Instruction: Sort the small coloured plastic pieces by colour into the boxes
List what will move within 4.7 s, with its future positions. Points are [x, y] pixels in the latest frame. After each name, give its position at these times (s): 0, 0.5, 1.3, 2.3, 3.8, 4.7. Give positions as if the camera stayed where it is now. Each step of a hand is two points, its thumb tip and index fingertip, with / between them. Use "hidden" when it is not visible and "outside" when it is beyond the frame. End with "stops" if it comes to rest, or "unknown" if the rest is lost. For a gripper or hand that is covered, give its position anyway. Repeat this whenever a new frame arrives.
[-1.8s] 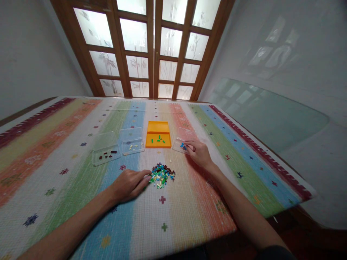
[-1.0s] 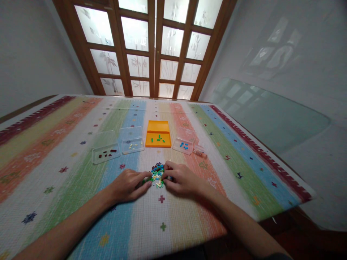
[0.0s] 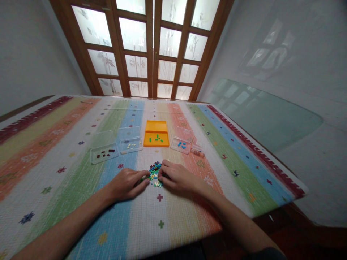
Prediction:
small yellow plastic piece: [159, 178] [187, 148] [196, 149] hidden hidden hidden
right hand: [160, 177]/[160, 179] [189, 150]/[187, 151] [198, 149]/[197, 149] [157, 177]/[153, 177] [158, 176]/[156, 178] [156, 178]/[155, 179]

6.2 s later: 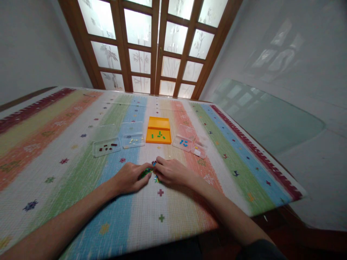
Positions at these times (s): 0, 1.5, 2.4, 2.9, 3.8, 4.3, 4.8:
small yellow plastic piece: [153, 169] [200, 146] hidden hidden hidden hidden hidden
small brown plastic piece: hidden hidden hidden hidden [150, 165] [145, 159] [108, 144]
left hand: [149, 174]/[153, 171] [149, 174]/[153, 171] [145, 179]/[152, 171] [143, 178]/[153, 165] [149, 168]/[151, 167] [145, 159]/[144, 161] [109, 144]/[105, 144]
right hand: [156, 173]/[154, 170] [202, 147]/[202, 148] [192, 148]/[189, 149] [174, 165]/[170, 166] [167, 164]/[163, 164] [168, 163]/[167, 164] [168, 162]/[167, 164]

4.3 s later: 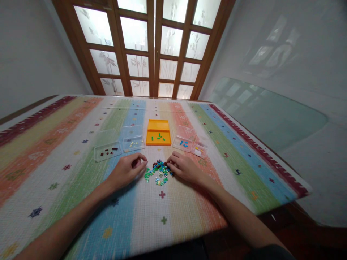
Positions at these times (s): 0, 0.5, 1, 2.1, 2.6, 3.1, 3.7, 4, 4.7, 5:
small brown plastic piece: [146, 161] [109, 149] hidden hidden hidden hidden hidden hidden hidden hidden
small white plastic piece: hidden hidden hidden [143, 155] [134, 143] hidden hidden hidden hidden hidden
left hand: [146, 162]/[145, 164] [110, 148]/[106, 149] [123, 148]/[123, 148] [142, 159]/[144, 159] [132, 145]/[136, 145] [128, 149]/[132, 148] [152, 172]/[154, 172] [144, 174]/[150, 169] [141, 171]/[136, 176] [140, 171]/[133, 178]
right hand: [168, 165]/[168, 166] [169, 164]/[168, 166] [170, 161]/[169, 164] [171, 162]/[169, 165] [169, 163]/[168, 164] [172, 162]/[169, 164] [169, 165]/[166, 167] [169, 166]/[165, 167] [157, 170]/[154, 169] [149, 170]/[149, 170]

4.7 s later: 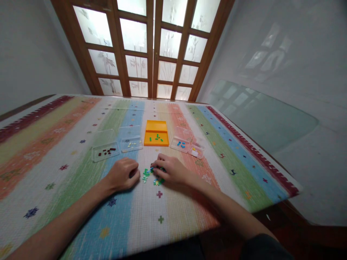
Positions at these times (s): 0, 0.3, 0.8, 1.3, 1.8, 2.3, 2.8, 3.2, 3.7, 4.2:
small green plastic piece: hidden [145, 171] [145, 170] [158, 141] stops
small blue plastic piece: hidden hidden hidden hidden hidden [148, 172] [152, 164] [179, 144] [179, 144] hidden
right hand: [154, 170]/[151, 169] [146, 171]/[147, 170] [146, 170]/[148, 170] [159, 142]/[157, 142] [162, 147]/[158, 147] [150, 174]/[148, 173] [156, 163]/[154, 164] [182, 145]/[180, 145] [161, 183]/[162, 180] [157, 186]/[158, 184]

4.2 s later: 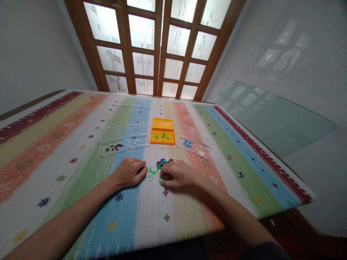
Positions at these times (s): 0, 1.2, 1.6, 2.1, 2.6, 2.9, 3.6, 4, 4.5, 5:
small yellow plastic piece: [162, 181] [201, 150] hidden hidden hidden hidden hidden hidden hidden hidden
small brown plastic piece: hidden hidden hidden hidden hidden [161, 163] [158, 165] [130, 143] [113, 143] hidden
left hand: [147, 168]/[139, 174] [147, 168]/[139, 175] [148, 168]/[144, 173] [147, 171]/[151, 171] [148, 170]/[151, 170] [152, 169]/[154, 168] [155, 168]/[159, 165] [129, 144]/[129, 144] [112, 141]/[111, 144] [130, 146]/[130, 146]
right hand: [163, 184]/[164, 182] [205, 150]/[203, 151] [189, 152]/[187, 154] [178, 160]/[176, 162] [169, 165]/[164, 164] [165, 166]/[160, 166] [159, 165]/[157, 168] [172, 156]/[168, 156] [174, 161]/[170, 162] [173, 158]/[172, 160]

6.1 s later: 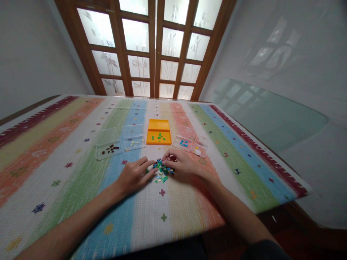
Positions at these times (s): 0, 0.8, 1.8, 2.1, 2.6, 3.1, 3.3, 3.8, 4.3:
small brown plastic piece: [156, 167] [140, 153] hidden hidden hidden hidden hidden hidden hidden
small brown plastic piece: hidden hidden hidden [166, 157] [164, 158] [152, 166] [133, 150] [108, 145] hidden
left hand: [156, 169]/[156, 165] [139, 156]/[139, 155] [118, 146]/[121, 146] [138, 160]/[141, 159] [144, 165]/[147, 162] [148, 168]/[148, 168] [131, 154]/[132, 153] [107, 146]/[108, 145] [131, 157]/[133, 156]
right hand: [163, 164]/[163, 164] [166, 157]/[163, 158] [171, 156]/[167, 157] [171, 156]/[167, 157] [165, 157]/[165, 157] [153, 167]/[153, 168] [160, 160]/[159, 163] [170, 153]/[170, 157] [172, 168]/[168, 170]

